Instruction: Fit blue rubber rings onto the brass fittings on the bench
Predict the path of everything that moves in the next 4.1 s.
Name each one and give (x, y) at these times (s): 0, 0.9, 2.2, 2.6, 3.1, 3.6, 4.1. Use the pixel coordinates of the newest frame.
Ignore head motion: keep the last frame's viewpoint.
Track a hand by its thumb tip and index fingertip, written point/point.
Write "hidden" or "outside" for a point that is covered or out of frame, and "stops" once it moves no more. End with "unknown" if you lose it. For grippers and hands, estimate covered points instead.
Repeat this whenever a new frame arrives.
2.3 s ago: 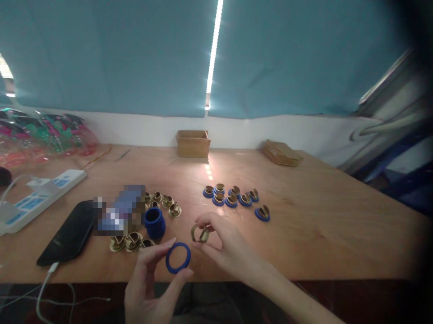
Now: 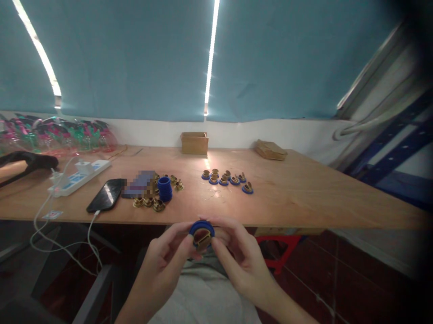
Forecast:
blue rubber ring: (202, 231) (200, 237) (201, 237) (202, 237) (198, 228) (196, 225) (197, 230)
brass fitting: (202, 239) (201, 247) (202, 237) (203, 239) (198, 230) (196, 227) (197, 225)
left hand: (193, 237)/(199, 226) (191, 238)/(198, 240) (203, 246)/(203, 221) (198, 240)/(205, 223) (193, 226)/(197, 221) (192, 220)/(193, 219) (199, 228)/(193, 220)
right hand: (213, 242)/(208, 222) (213, 241)/(207, 247) (209, 235)/(210, 248) (211, 236)/(210, 249) (222, 215)/(220, 225) (220, 213)/(219, 212) (222, 228)/(214, 222)

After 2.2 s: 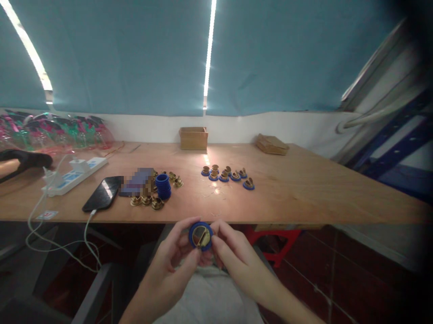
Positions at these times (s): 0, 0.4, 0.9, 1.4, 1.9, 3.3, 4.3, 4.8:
blue rubber ring: (201, 236) (202, 236) (197, 225) (195, 221) (196, 226) (206, 243) (210, 244) (214, 242)
brass fitting: (201, 237) (202, 239) (197, 229) (195, 225) (196, 224) (209, 242) hidden hidden
left hand: (203, 247)/(202, 220) (197, 241)/(205, 223) (192, 225)/(196, 220) (191, 218)/(192, 217) (198, 227)/(192, 218) (205, 251)/(212, 227) (204, 256)/(214, 238) (205, 256)/(218, 245)
right hand: (209, 235)/(210, 249) (210, 236)/(210, 249) (222, 213)/(220, 223) (220, 211)/(219, 209) (223, 225)/(214, 220) (212, 239)/(218, 248) (213, 245)/(221, 251) (217, 248)/(223, 252)

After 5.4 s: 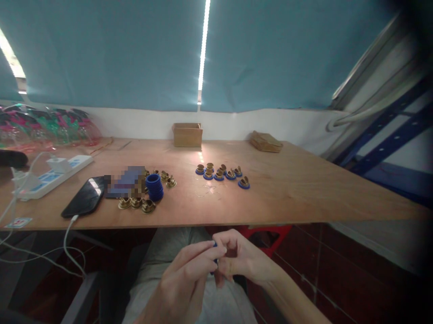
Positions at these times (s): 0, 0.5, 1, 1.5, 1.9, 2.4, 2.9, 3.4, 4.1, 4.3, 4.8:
blue rubber ring: (215, 252) (207, 259) (206, 253) (204, 252) (203, 250) (203, 249) (206, 252) (200, 226) (242, 194) (240, 191) (238, 191)
brass fitting: hidden (211, 258) (203, 254) (208, 253) (208, 253) (207, 252) (205, 251) (199, 225) (243, 192) (240, 187) (238, 188)
left hand: (203, 268)/(219, 264) (204, 268)/(209, 247) (209, 265)/(207, 235) (209, 261)/(213, 238) (209, 256)/(216, 239) (209, 255)/(214, 238) (212, 270)/(206, 234) (200, 234)/(204, 215) (154, 214)/(154, 208) (149, 195)/(141, 185) (156, 175)/(151, 165)
right hand: (217, 266)/(222, 263) (213, 253)/(219, 262) (207, 245)/(216, 257) (212, 240)/(217, 255) (211, 244)/(218, 259) (210, 239)/(216, 256) (210, 243)/(220, 242) (210, 230)/(206, 224) (244, 188)/(244, 192) (245, 183)/(243, 180) (189, 202)/(179, 196)

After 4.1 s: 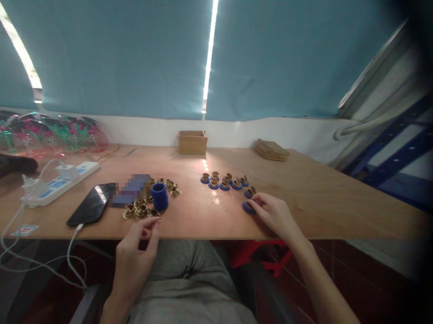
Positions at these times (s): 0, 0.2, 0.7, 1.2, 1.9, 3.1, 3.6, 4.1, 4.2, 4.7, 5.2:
blue rubber ring: (158, 188) (158, 188) (155, 184) (117, 223) (146, 225) (188, 245) (191, 245) (198, 246) (197, 246) (197, 249) (194, 243)
brass fitting: (154, 214) (154, 214) (154, 214) (154, 214) (168, 227) (188, 247) (190, 248) (198, 250) (196, 250) (198, 255) (195, 246)
left hand: (159, 226)/(159, 219) (154, 206)/(146, 195) (161, 185)/(156, 175) (127, 220)/(121, 211) (155, 227)/(149, 215) (194, 256)/(191, 229) (194, 256)/(191, 226) (190, 247)/(196, 229) (191, 247)/(198, 232) (192, 250)/(198, 245) (189, 241)/(194, 243)
right hand: (250, 199)/(251, 204) (252, 194)/(249, 191) (194, 213)/(184, 207) (160, 218)/(160, 219) (163, 229)/(168, 223) (199, 262)/(191, 230) (198, 248)/(192, 229) (206, 240)/(201, 231) (205, 240)/(200, 232) (207, 242)/(199, 239) (203, 240)/(201, 244)

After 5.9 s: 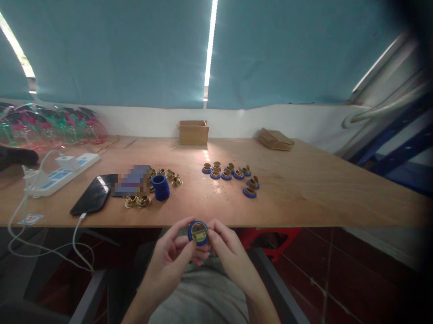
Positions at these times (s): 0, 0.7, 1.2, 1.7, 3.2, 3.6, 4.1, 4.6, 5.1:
blue rubber ring: (198, 233) (192, 226) (184, 227) (181, 226) (193, 241) (195, 241) (192, 251) (193, 253) (189, 254)
brass fitting: (199, 233) (191, 236) (184, 223) (181, 223) (192, 241) (193, 241) (194, 251) (197, 252) hidden
left hand: (198, 238)/(197, 219) (187, 227)/(193, 222) (190, 232)/(181, 210) (188, 232)/(179, 210) (195, 249)/(197, 225) (193, 247)/(201, 226) (192, 254)/(200, 238) (197, 262)/(205, 237) (192, 259)/(199, 253)
right hand: (206, 228)/(208, 245) (203, 229)/(197, 234) (212, 212)/(207, 213) (202, 212)/(200, 201) (204, 234)/(206, 243) (200, 239)/(206, 247) (196, 256)/(204, 260) (198, 258)/(207, 263) (200, 258)/(192, 271)

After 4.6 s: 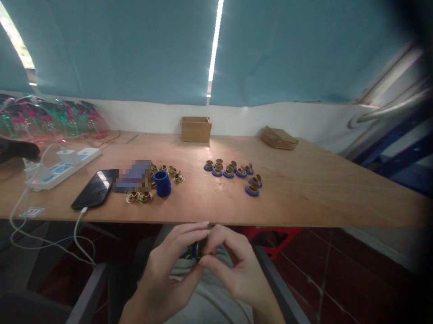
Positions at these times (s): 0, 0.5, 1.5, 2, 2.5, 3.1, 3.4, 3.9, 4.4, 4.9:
blue rubber ring: (196, 250) (191, 252) (193, 254) (194, 248) (198, 251) (197, 249) (198, 252) (195, 246) (196, 244) (237, 210)
brass fitting: (200, 249) hidden hidden (200, 246) (201, 252) (201, 251) (197, 251) (194, 244) (198, 242) (239, 208)
left hand: (199, 259)/(208, 235) (194, 256)/(202, 251) (193, 256)/(202, 258) (199, 258)/(199, 230) (202, 260)/(207, 237) (202, 258)/(206, 236) (201, 257)/(206, 236) (197, 256)/(202, 230) (197, 252)/(203, 224) (178, 225)/(181, 210)
right hand: (200, 255)/(210, 261) (202, 256)/(195, 269) (203, 257)/(190, 272) (198, 256)/(210, 249) (197, 247)/(210, 237) (200, 241)/(209, 237) (200, 234)/(206, 235) (197, 254)/(200, 243) (204, 241)/(203, 246) (239, 205)/(239, 208)

